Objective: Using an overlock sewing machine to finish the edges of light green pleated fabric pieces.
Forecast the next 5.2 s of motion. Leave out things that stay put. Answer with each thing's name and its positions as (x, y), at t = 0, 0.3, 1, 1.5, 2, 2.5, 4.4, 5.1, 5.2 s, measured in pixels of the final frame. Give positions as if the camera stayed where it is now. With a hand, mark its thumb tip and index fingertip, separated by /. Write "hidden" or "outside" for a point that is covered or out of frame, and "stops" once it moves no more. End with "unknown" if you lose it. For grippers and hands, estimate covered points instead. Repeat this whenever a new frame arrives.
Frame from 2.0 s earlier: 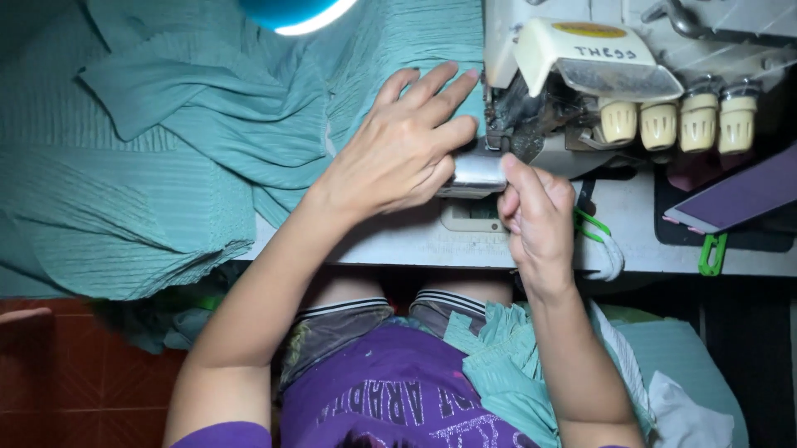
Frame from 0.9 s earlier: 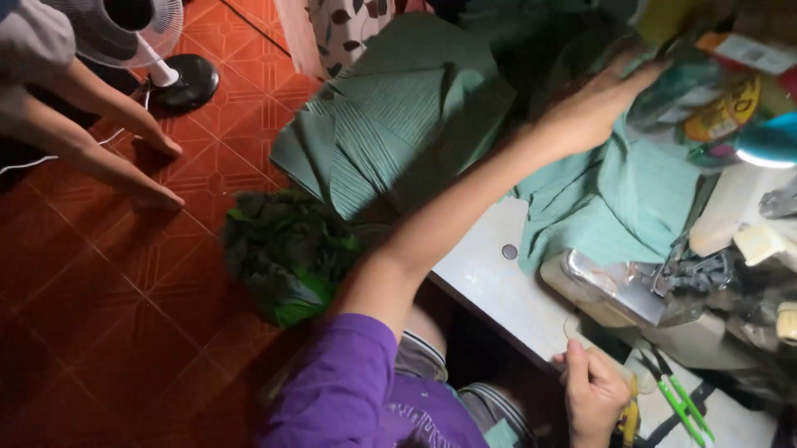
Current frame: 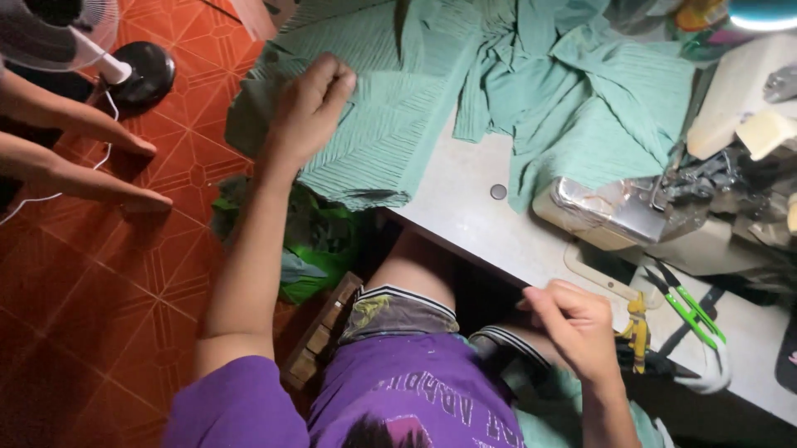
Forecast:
light green pleated fabric panel: (367, 124) (360, 106) (472, 204) (533, 198) (583, 243) (599, 220) stops
long light green fabric band: hidden hidden hidden hidden hidden hidden (549, 125) (539, 184) (546, 178)
left hand: (349, 83)/(346, 97) (377, 102)/(367, 114) (543, 302)/(539, 297) (594, 119)/(593, 92) (635, 168)/(628, 154) unknown
right hand: (532, 289)/(521, 310) (388, 205)/(394, 150) (514, 236)/(483, 224) (557, 297)/(560, 301) (556, 285)/(549, 272) (609, 353)/(603, 337) unknown

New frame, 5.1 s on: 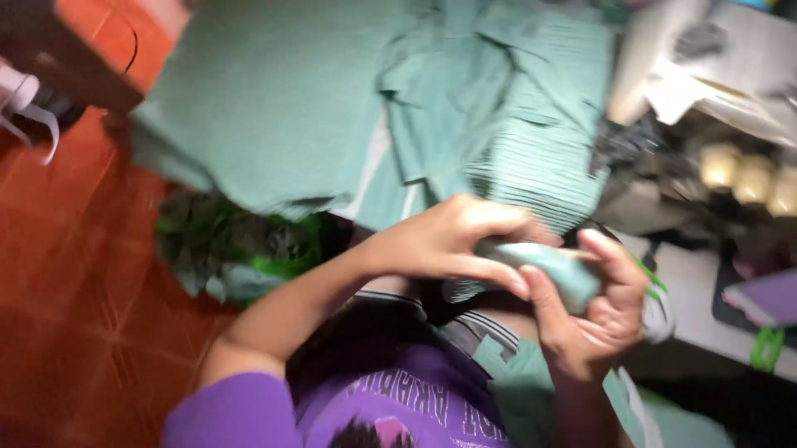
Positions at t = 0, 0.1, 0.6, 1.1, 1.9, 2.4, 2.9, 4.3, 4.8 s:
light green pleated fabric panel: (536, 174) (536, 174) (534, 238) (531, 234) (521, 239) (518, 242) (525, 236) (478, 219) (531, 230)
long light green fabric band: (455, 162) (462, 155) (478, 123) (465, 128) (473, 123) (470, 117) (465, 119) (468, 128) (454, 128)
left hand: (524, 284)/(544, 245) (530, 266)/(528, 258) (602, 194)/(590, 170) (590, 197)/(584, 181) (594, 184)/(580, 173) (588, 177)/(585, 167) (572, 179)/(594, 154) (592, 205)/(609, 181) (559, 177)/(594, 142)
right hand: (534, 268)/(592, 236) (549, 272)/(589, 241) (560, 248)/(575, 231) (562, 215)/(556, 213) (544, 235)/(532, 232) (554, 243)/(542, 239) (571, 225)/(563, 214) (558, 251)/(563, 237) (550, 245)/(596, 215)

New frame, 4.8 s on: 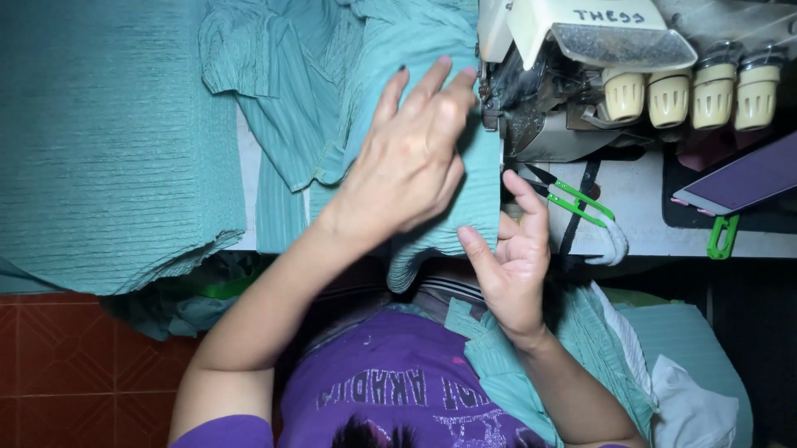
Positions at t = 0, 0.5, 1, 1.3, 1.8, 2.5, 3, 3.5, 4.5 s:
light green pleated fabric panel: (448, 205) (420, 157) (425, 104) (421, 73) (421, 73) (421, 73) (421, 73) (421, 73) (426, 51)
long light green fabric band: (299, 131) (282, 104) (254, 79) (254, 79) (316, 248) (484, 228) (464, 160) (469, 165) (472, 155)
left hand: (447, 152)/(472, 100) (443, 15)/outside outside (183, 152)/(161, 143) (269, 145)/(283, 126) (482, 253)/(489, 207) (486, 132)/(453, 124) (489, 141)/(454, 130) (467, 140)/(483, 135)
right hand: (463, 231)/(506, 178) (465, 220)/(481, 182) (471, 210)/(461, 192) (372, 298)/(363, 284) (333, 338)/(341, 341) (481, 220)/(482, 223) (528, 180)/(459, 185) (542, 178)/(476, 195) (508, 167)/(506, 207)

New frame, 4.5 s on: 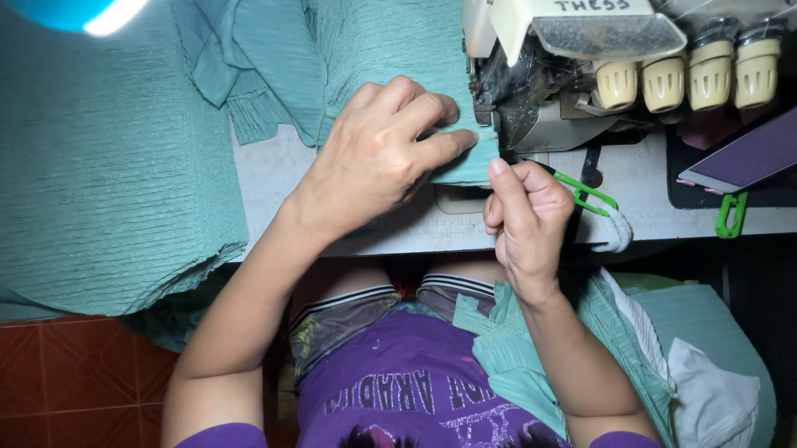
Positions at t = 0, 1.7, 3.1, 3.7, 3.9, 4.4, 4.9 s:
light green pleated fabric panel: (405, 52) (429, 60) (410, 49) (406, 14) stops
long light green fabric band: (455, 156) (410, 106) (390, 87) (413, 79) stops
light green pleated fabric panel: (118, 174) (118, 174) (118, 174) (118, 174) (98, 167) (206, 128) (422, 232)
left hand: (450, 140)/(466, 133) outside outside (153, 238)/(137, 254) (84, 213)/(75, 218) (269, 347)/(244, 335) (463, 246)/(462, 162)
right hand: (496, 163)/(497, 203) (421, 238)/(443, 274) (512, 364)/(509, 328) (418, 383)/(396, 353) (196, 283)/(150, 295) outside (446, 262)/(428, 242)

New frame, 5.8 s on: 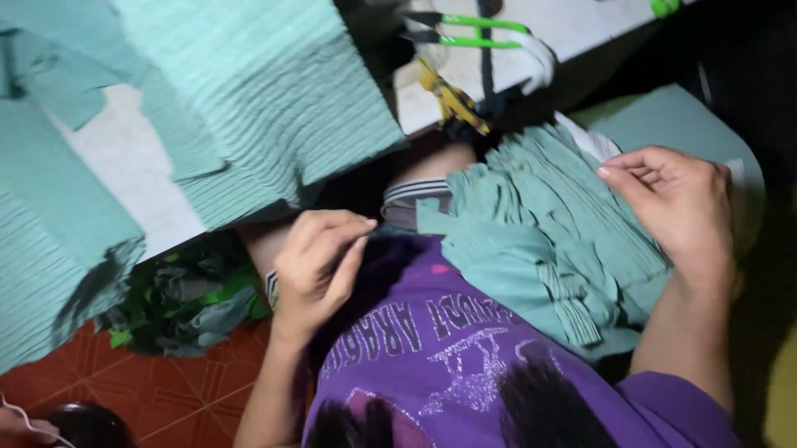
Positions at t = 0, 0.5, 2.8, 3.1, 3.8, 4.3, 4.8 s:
light green pleated fabric panel: (268, 106) (268, 106) (268, 106) (268, 106) (268, 106) (302, 137) (295, 112)
long light green fabric band: (598, 199) (596, 192) outside outside outside outside outside
left hand: (359, 234)/(366, 226) (431, 233)/(440, 229) unknown
right hand: (602, 168)/(609, 166) (571, 154)/(578, 158) (287, 255)/(264, 252) (350, 103)/(349, 102) (325, 98)/(338, 128) (333, 159)/(318, 131) (334, 167)/(318, 136)

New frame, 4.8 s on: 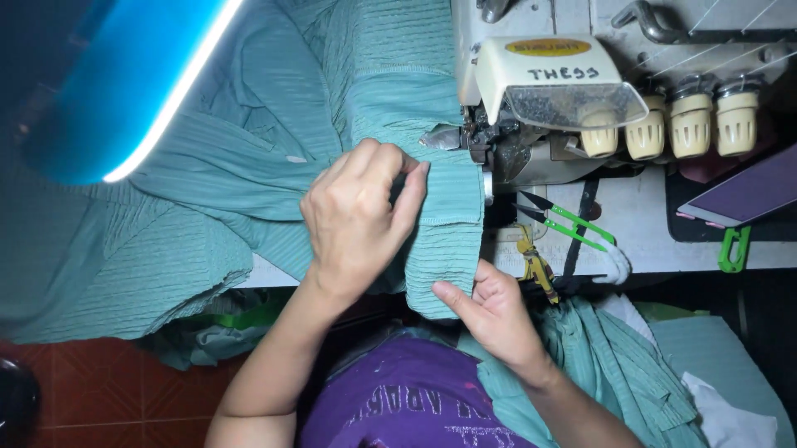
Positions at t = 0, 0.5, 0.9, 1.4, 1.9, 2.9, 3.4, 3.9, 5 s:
light green pleated fabric panel: (442, 249) (445, 248) (441, 246) (445, 252) (451, 242) (438, 212) (419, 166) (400, 146) (400, 146)
long light green fabric band: (237, 180) (241, 179) (230, 179) (227, 177) (228, 176) (234, 164) (228, 179) (184, 152) (155, 167)
left hand: (420, 161)/(400, 179) (428, 148)/(405, 169) (433, 150)/(412, 153) (449, 215)/(441, 202) (457, 190)/(450, 181) (435, 144)/(440, 68) (431, 39)/(421, 0) unknown
right hand: (436, 286)/(432, 257) (439, 284)/(434, 258) (435, 283)/(432, 253) (449, 261)/(446, 231) (447, 273)/(440, 244) (453, 289)/(462, 259) (463, 241)/(470, 212) (405, 293)/(408, 300) (211, 263)/(223, 205)

